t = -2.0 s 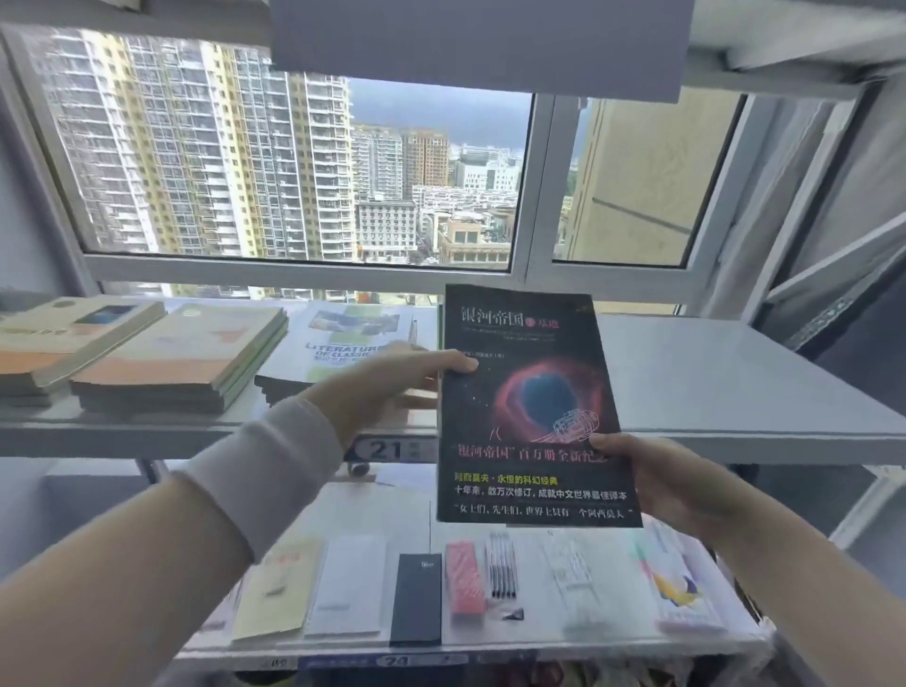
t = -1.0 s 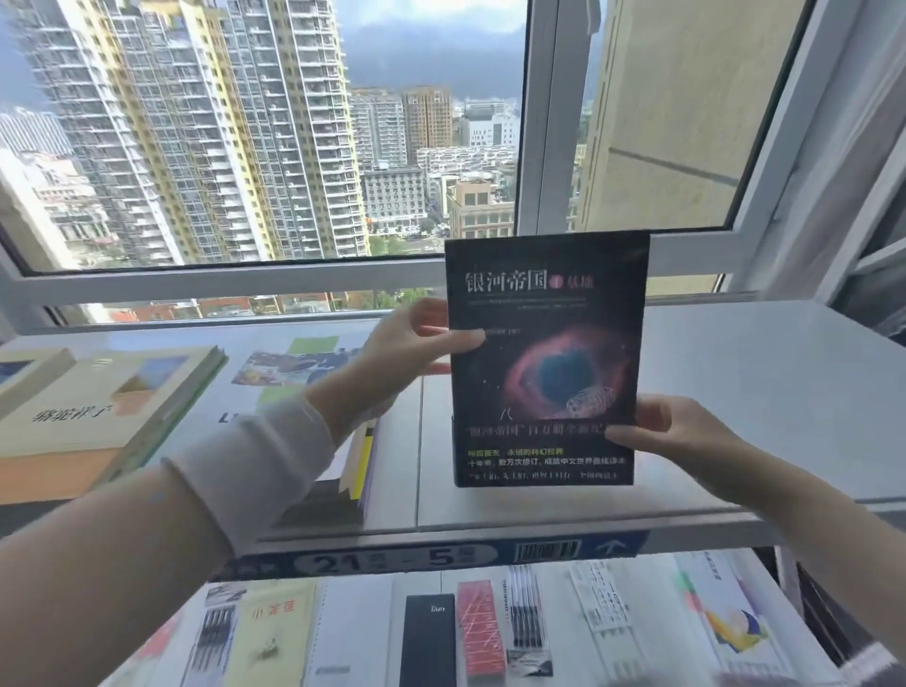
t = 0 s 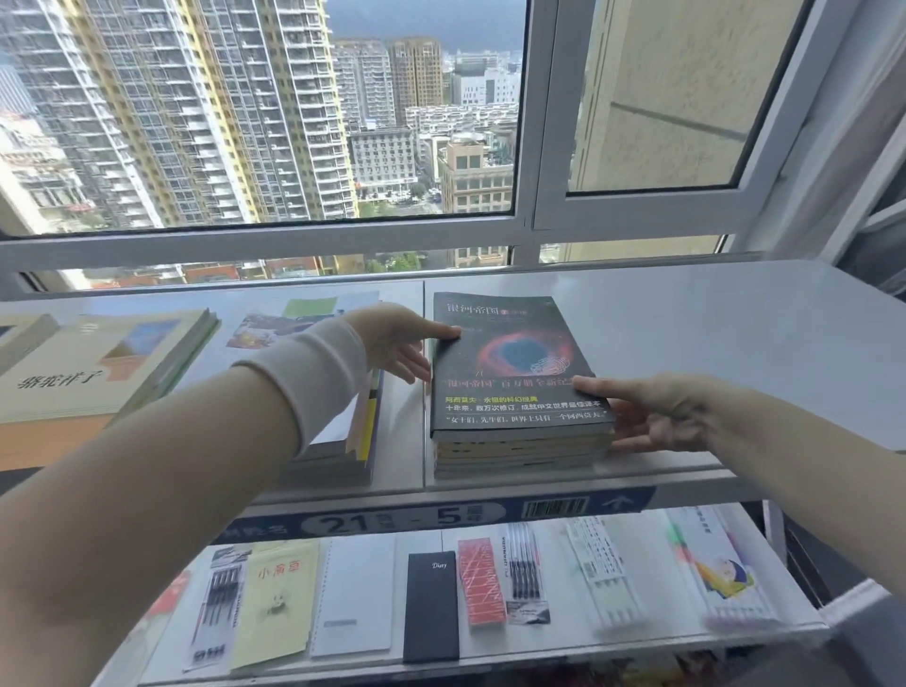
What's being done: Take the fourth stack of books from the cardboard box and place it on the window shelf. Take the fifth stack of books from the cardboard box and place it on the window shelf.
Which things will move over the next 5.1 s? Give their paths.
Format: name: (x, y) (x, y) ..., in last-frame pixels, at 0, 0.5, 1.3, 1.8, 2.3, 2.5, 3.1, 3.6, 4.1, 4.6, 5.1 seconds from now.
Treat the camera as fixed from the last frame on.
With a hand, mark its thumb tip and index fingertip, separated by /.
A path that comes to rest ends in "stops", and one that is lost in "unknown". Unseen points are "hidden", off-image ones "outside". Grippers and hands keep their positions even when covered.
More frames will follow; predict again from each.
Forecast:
left hand: (465, 335)/(429, 350) (459, 320)/(419, 333) unknown
right hand: (567, 390)/(578, 406) (592, 368)/(615, 383) unknown

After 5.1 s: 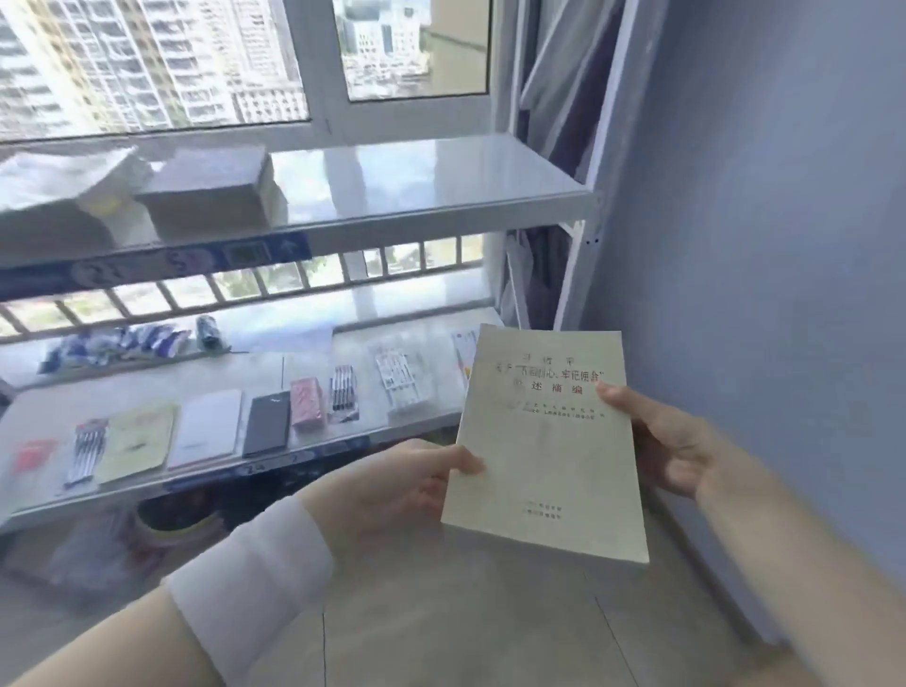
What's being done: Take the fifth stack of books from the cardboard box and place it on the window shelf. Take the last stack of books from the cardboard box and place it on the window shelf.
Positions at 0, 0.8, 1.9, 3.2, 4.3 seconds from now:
stack of cream books with red title: (548, 439) (350, 117) (350, 160) (353, 170) (353, 170)
left hand: (487, 476)/(489, 482) (329, 178)/(313, 158) (315, 164)/(314, 180) (322, 146)/(309, 121) outside
right hand: (589, 385)/(573, 399) (369, 100)/(380, 83) (368, 145)/(386, 173) (412, 168)/(432, 158) outside

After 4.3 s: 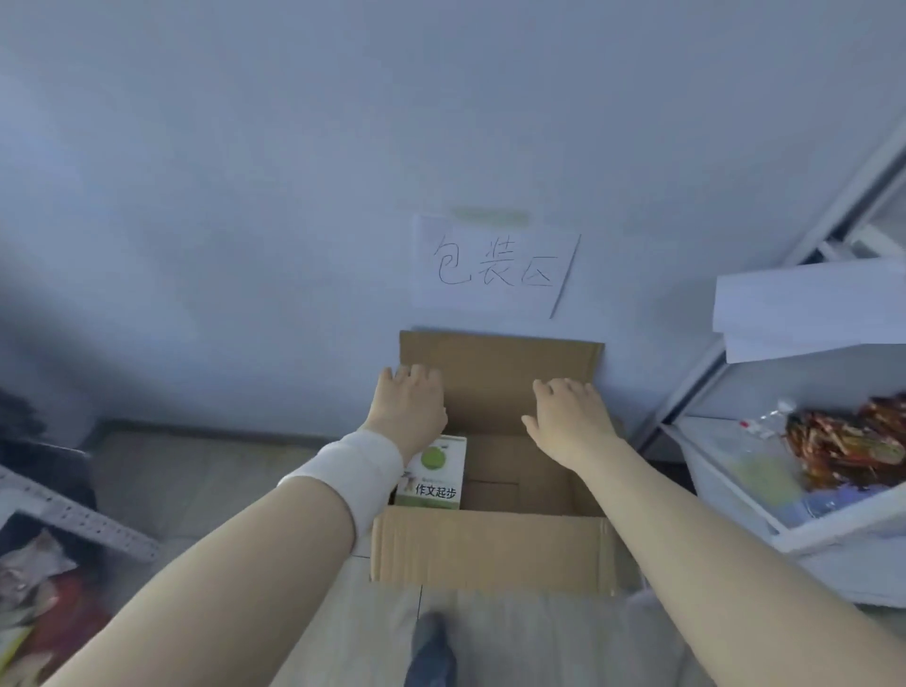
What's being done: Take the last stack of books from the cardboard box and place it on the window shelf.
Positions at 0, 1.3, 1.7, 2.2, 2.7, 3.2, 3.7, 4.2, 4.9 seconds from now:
stack of green and white composition books: (433, 472) (432, 491) (442, 497) (480, 470) (427, 469) outside outside outside outside
left hand: (437, 401)/(426, 378) (422, 484)/(401, 485) (432, 482)/(427, 491) (460, 465)/(455, 473) (391, 487)/(387, 499) outside outside outside outside
right hand: (523, 412)/(538, 383) (451, 467)/(452, 474) (459, 471)/(463, 477) (498, 451)/(494, 451) (436, 427)/(434, 440) outside outside outside outside

